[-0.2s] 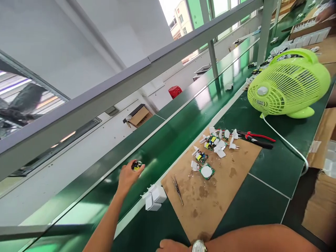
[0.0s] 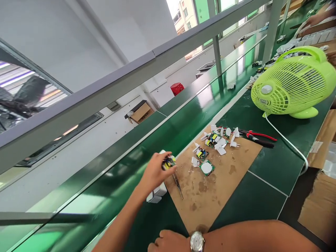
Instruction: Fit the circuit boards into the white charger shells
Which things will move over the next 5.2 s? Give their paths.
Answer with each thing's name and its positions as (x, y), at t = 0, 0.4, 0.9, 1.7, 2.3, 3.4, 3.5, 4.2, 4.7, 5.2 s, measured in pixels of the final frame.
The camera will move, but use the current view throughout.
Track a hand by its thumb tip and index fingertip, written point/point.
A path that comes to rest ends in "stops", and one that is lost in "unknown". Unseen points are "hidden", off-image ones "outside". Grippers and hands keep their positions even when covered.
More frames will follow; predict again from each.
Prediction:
green circuit board with white pad and plug: (166, 163) (181, 177) (148, 242) outside (147, 250) outside outside (145, 244) (150, 233) (131, 247)
green circuit board with white pad and plug: (170, 162) (197, 176) stops
left hand: (173, 166)/(169, 155) (186, 184)/(180, 168) (145, 251)/(143, 234) outside outside/(142, 246) outside outside outside/(122, 234) outside/(125, 235) outside/(134, 238)

